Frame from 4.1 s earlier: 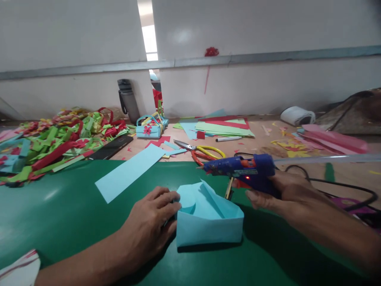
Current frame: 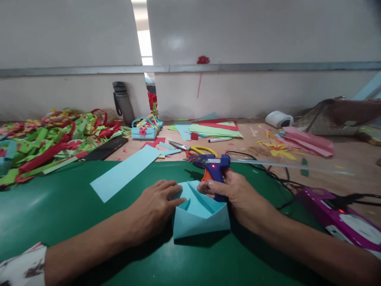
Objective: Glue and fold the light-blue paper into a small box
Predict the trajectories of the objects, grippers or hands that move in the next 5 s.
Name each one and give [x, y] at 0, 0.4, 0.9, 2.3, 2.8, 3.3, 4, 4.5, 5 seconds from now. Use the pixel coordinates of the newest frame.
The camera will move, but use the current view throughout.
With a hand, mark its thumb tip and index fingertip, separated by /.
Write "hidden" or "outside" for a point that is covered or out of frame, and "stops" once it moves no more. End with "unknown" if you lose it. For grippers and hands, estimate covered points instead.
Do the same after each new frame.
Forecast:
blue hot glue gun: [214, 168] [216, 168] [231, 175] [223, 167] [223, 167] [224, 166] [245, 154] [248, 165] [259, 164]
left hand: [175, 207]/[188, 202] [177, 208]/[190, 201] [178, 210]/[194, 203] [180, 190]/[202, 197] [180, 193]/[196, 191] [186, 200]/[192, 190] [187, 198]/[193, 185] [185, 198]/[198, 195] [183, 198]/[194, 192]
right hand: [203, 181]/[206, 177] [204, 181]/[204, 178] [221, 187]/[217, 188] [211, 179]/[208, 175] [212, 181]/[209, 177] [212, 179]/[209, 175] [265, 153]/[249, 145] [253, 163]/[238, 162] [218, 188]/[210, 191]

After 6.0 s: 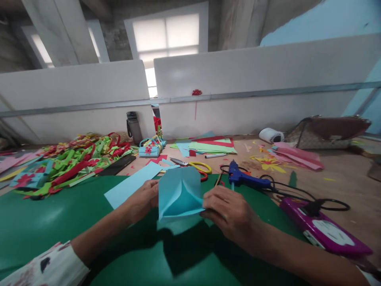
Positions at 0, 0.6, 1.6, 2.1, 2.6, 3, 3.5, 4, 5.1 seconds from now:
light-blue folded paper box: [180, 194] [181, 190] [191, 184] [194, 179] [191, 182] stops
left hand: [165, 178]/[177, 183] [175, 184]/[176, 191] [178, 193]/[180, 190] [177, 202]/[176, 192] [181, 197]/[177, 204] [178, 197]/[177, 200] [177, 196]/[176, 199] [175, 192]/[174, 195] [172, 189]/[171, 199]
right hand: [203, 208]/[205, 213] [201, 204]/[205, 195] [204, 199]/[208, 196] [205, 196]/[210, 194] [205, 198]/[208, 196] [210, 191]/[206, 195] [211, 191]/[211, 187] [212, 189]/[212, 193] [208, 184]/[209, 189]

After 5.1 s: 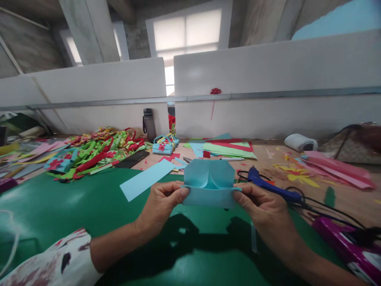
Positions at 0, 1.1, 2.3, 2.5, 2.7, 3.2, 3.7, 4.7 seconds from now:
light-blue folded paper box: [210, 185] [208, 196] [210, 203] [210, 204] [210, 204] [209, 205] [209, 207] [203, 228]
left hand: [190, 190]/[188, 200] [198, 203]/[193, 210] [203, 208]/[197, 211] [204, 208]/[198, 211] [205, 208]/[198, 211] [204, 207]/[199, 211] [204, 208]/[199, 212] [189, 221]/[184, 221]
right hand: [230, 190]/[230, 195] [222, 205]/[224, 214] [221, 212]/[224, 213] [220, 212]/[221, 213] [219, 210]/[221, 216] [218, 213]/[217, 213] [220, 216]/[219, 219] [211, 220]/[216, 227]

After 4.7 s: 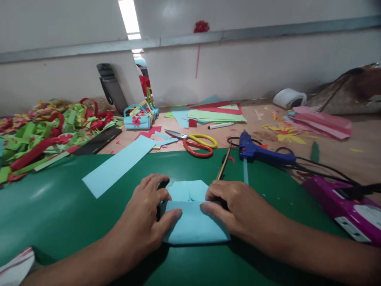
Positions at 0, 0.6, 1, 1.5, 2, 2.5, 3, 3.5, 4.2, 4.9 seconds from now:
light-blue folded paper box: [193, 213] [193, 218] [197, 221] [195, 222] [194, 221] [196, 221] [201, 221] [201, 219] [191, 217] [190, 215]
left hand: [176, 209]/[170, 208] [180, 211]/[173, 212] [191, 229]/[188, 207] [186, 213]/[184, 208] [180, 213]/[181, 212] [199, 248]/[189, 231] outside/[199, 221] outside/[208, 221] [189, 272]/[198, 234] [197, 278]/[202, 236]
right hand: [203, 203]/[208, 208] [203, 211]/[204, 209] [209, 227]/[210, 215] [203, 222]/[211, 218] [204, 221]/[212, 217] [204, 220]/[210, 215] [218, 205]/[207, 206] [237, 207]/[228, 211] [218, 274]/[205, 234] [213, 263]/[199, 231]

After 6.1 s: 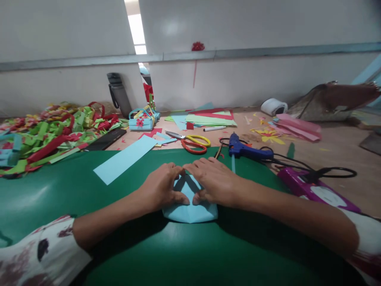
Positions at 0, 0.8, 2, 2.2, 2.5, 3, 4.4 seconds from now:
light-blue folded paper box: [190, 200] [191, 192] [193, 182] [194, 183] [194, 185] [196, 189] [200, 189]
left hand: [190, 203]/[185, 180] [186, 192]/[182, 189] [193, 179]/[190, 175] [194, 183]/[190, 177] [193, 184]/[190, 179] [187, 182]/[186, 177] [196, 177]/[196, 178]
right hand: [194, 202]/[187, 177] [195, 180]/[197, 175] [196, 175]/[199, 181] [198, 176]/[198, 182] [199, 182]/[200, 183] [205, 178]/[195, 177] [202, 180]/[201, 185]

